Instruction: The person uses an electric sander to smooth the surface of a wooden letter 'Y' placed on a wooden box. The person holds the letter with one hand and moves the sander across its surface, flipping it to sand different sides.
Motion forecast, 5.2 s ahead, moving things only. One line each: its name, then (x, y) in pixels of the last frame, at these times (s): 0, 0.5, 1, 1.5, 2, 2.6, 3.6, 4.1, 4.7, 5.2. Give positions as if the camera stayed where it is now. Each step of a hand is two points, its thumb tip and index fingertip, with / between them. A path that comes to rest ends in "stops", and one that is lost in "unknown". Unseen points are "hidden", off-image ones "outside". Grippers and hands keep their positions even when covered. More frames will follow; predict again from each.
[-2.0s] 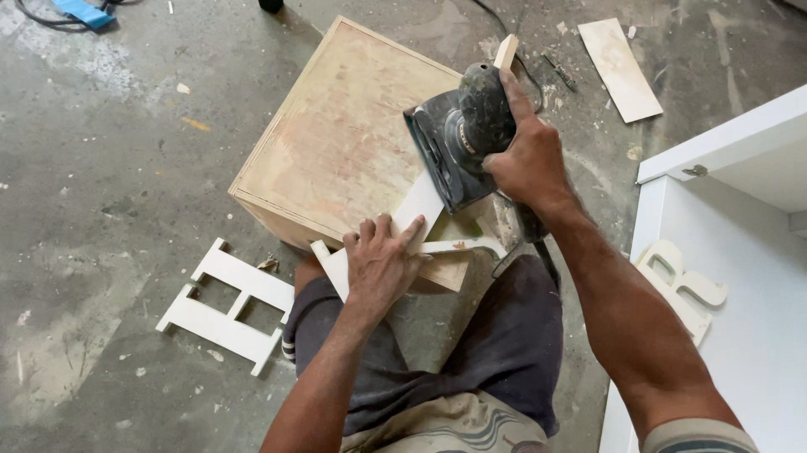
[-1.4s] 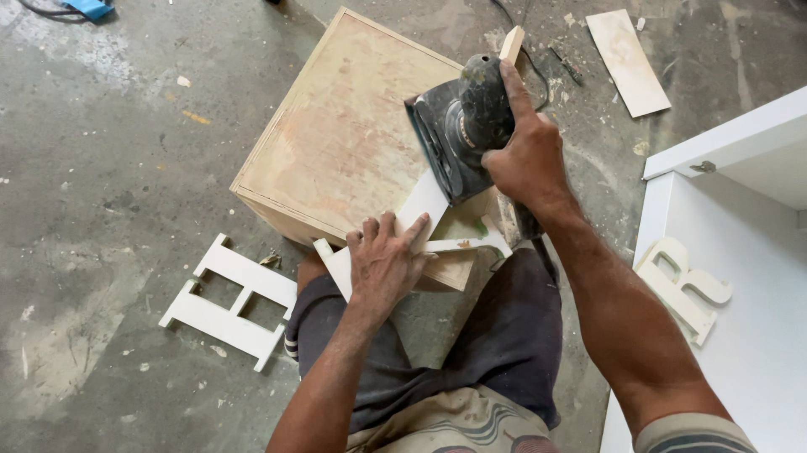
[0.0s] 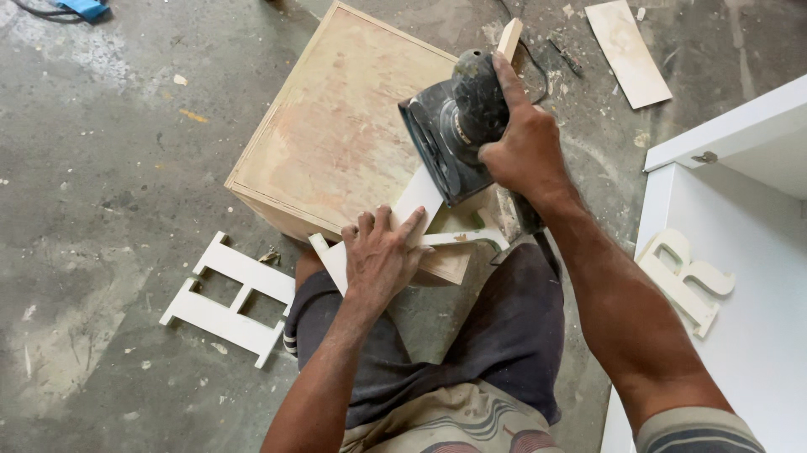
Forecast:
black electric sander: (459, 123) (459, 119) (460, 111) (465, 123) (466, 114) (466, 110) (468, 110) (537, 103) (627, 192) (598, 195)
wooden letter Y: (401, 223) (401, 222) (401, 222) (403, 221) (403, 221) (402, 220) (402, 219) (405, 220) (415, 207) (429, 223)
left hand: (428, 251)/(420, 211) (427, 252)/(419, 210) (428, 252)/(420, 209) (427, 252)/(420, 211) (427, 251)/(420, 210) (425, 250)/(420, 210) (429, 251)/(419, 208) (425, 252)/(418, 210) (470, 250)/(462, 178) (480, 208)/(426, 155)
right hand: (497, 147)/(502, 53) (496, 146)/(503, 49) (498, 137)/(507, 42) (502, 151)/(510, 56) (502, 140)/(511, 46) (501, 138)/(510, 44) (504, 135)/(512, 41) (568, 139)/(613, 28) (649, 225)/(695, 134) (617, 232)/(659, 136)

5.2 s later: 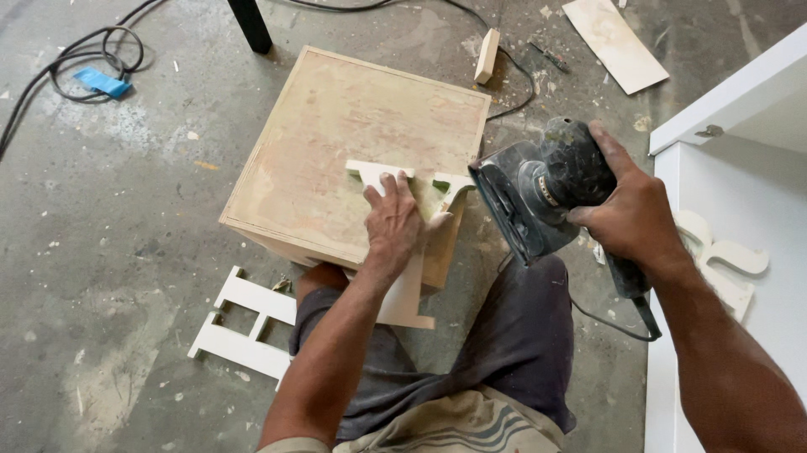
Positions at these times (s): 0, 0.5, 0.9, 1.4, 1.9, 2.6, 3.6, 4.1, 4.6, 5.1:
black electric sander: (547, 186) (500, 198) (485, 208) (489, 195) (492, 201) (488, 200) (470, 237) (471, 231) (475, 218) (480, 215)
left hand: (452, 215)/(397, 173) (436, 291)/(402, 244) (426, 289)/(406, 241) (427, 290)/(407, 242) (428, 289)/(406, 241) (432, 288)/(407, 242) (435, 298)/(404, 254) stops
right hand: (572, 219)/(592, 122) (530, 211)/(518, 132) (524, 224)/(497, 152) (520, 212)/(501, 138) (521, 223)/(502, 147) (521, 219)/(506, 141) (514, 258)/(488, 187) (518, 251)/(486, 179) (520, 235)/(488, 164) (525, 233)/(493, 162)

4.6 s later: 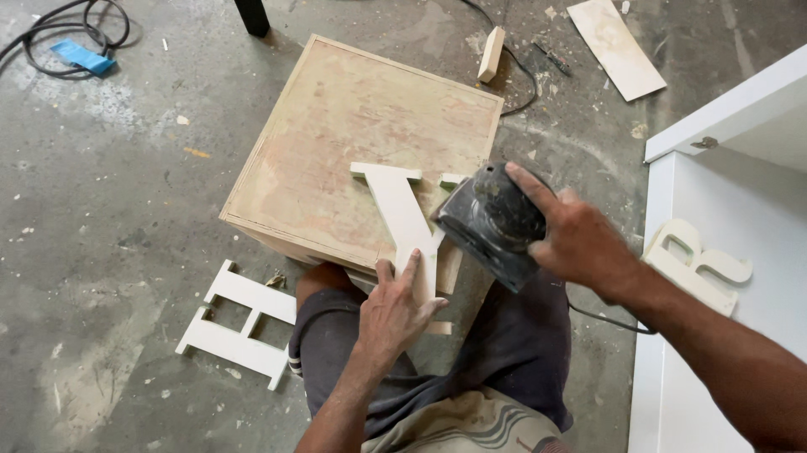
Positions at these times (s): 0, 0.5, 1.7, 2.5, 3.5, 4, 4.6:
black electric sander: (493, 223) (499, 219) (486, 242) (490, 247) (543, 241) (517, 264) (488, 262)
wooden letter Y: (414, 240) (416, 242) (415, 243) (415, 244) (395, 253) (394, 213) (388, 213)
left hand: (447, 302)/(414, 255) (449, 302)/(414, 254) (448, 305)/(413, 257) (446, 305)/(411, 259) (367, 300)/(386, 253) (333, 228)/(375, 211) (358, 229)/(365, 206)
right hand: (538, 242)/(511, 168) (543, 240)/(516, 166) (532, 266)/(507, 197) (538, 270)/(506, 201) (604, 259)/(565, 196) (579, 284)/(534, 227) (556, 275)/(497, 230)

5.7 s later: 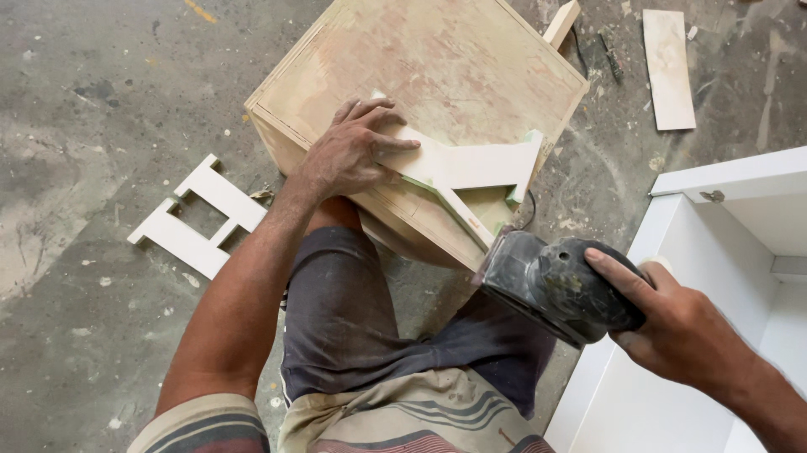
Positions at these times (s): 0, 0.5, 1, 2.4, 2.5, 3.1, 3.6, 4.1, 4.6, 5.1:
black electric sander: (560, 286) (542, 276) (523, 247) (534, 266) (547, 278) (492, 204) (474, 191) (474, 196) (494, 207) (508, 216)
wooden letter Y: (438, 166) (437, 166) (438, 167) (439, 167) (439, 167) (431, 160) (414, 154) (416, 153) (426, 160) (435, 164)
left hand: (401, 182)/(419, 150) (403, 183)/(419, 149) (402, 182)/(419, 148) (403, 180)/(419, 147) (403, 180)/(420, 145) (385, 171)/(405, 131) (382, 169)/(390, 124) stops
right hand: (627, 325)/(595, 256) (607, 311)/(577, 247) (581, 281)/(554, 205) (600, 304)/(568, 235) (619, 318)/(588, 249) (544, 230)/(511, 162) (528, 216)/(494, 142) (521, 222)/(488, 143) (552, 233)/(513, 155) (556, 238)/(521, 157)

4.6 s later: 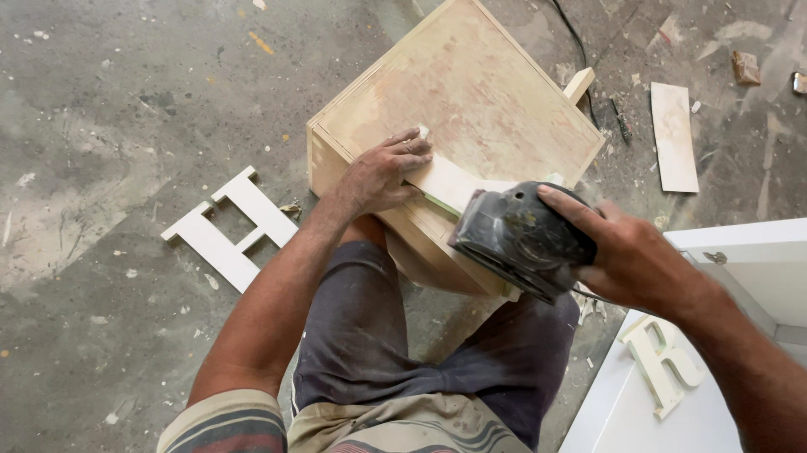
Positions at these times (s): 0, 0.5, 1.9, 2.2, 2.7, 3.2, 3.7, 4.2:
black electric sander: (522, 237) (533, 246) (655, 364) (705, 386) (681, 372) (613, 298) (565, 249) hidden
wooden letter Y: (458, 191) (465, 195) (519, 196) (504, 202) (456, 194) (459, 178) (461, 182) (455, 175)
left hand: (418, 194)/(431, 157) (416, 194)/(429, 156) (511, 177)/(531, 216) (493, 184)/(500, 220) (460, 184)/(466, 164) (466, 199)/(479, 144) (477, 210)/(493, 162) (473, 195)/(484, 147)
right hand: (573, 265)/(543, 192) (576, 271)/(550, 194) (655, 408)/(667, 389) (691, 425)/(796, 407) (682, 422)/(775, 376) (629, 340)/(674, 270) (577, 284)/(618, 218) unknown

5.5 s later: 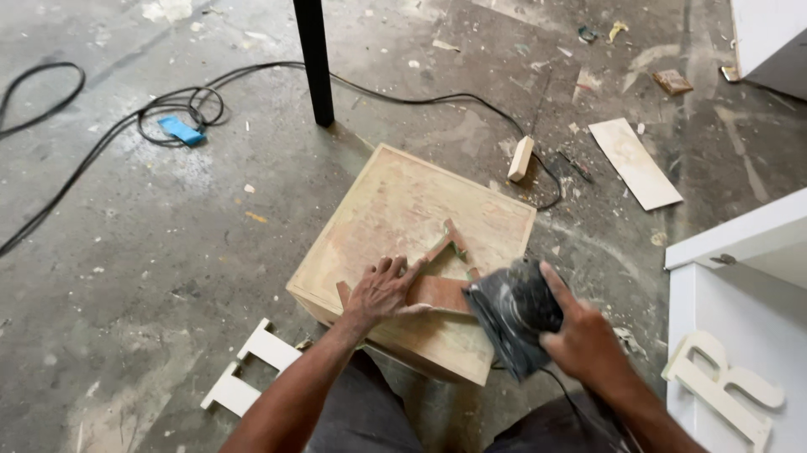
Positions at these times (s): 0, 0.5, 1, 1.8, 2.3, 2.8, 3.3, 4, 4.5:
black electric sander: (516, 312) (516, 307) (506, 289) (500, 284) (499, 301) (507, 306) (512, 312) (504, 281) (540, 336)
right hand: (554, 338)/(544, 264) (544, 332)/(541, 263) (536, 312)/(531, 245) (530, 312)/(524, 242) (535, 326)/(524, 253) (541, 331)/(530, 258) (550, 339)/(538, 264) (541, 306)/(526, 237) (591, 369)/(566, 304)

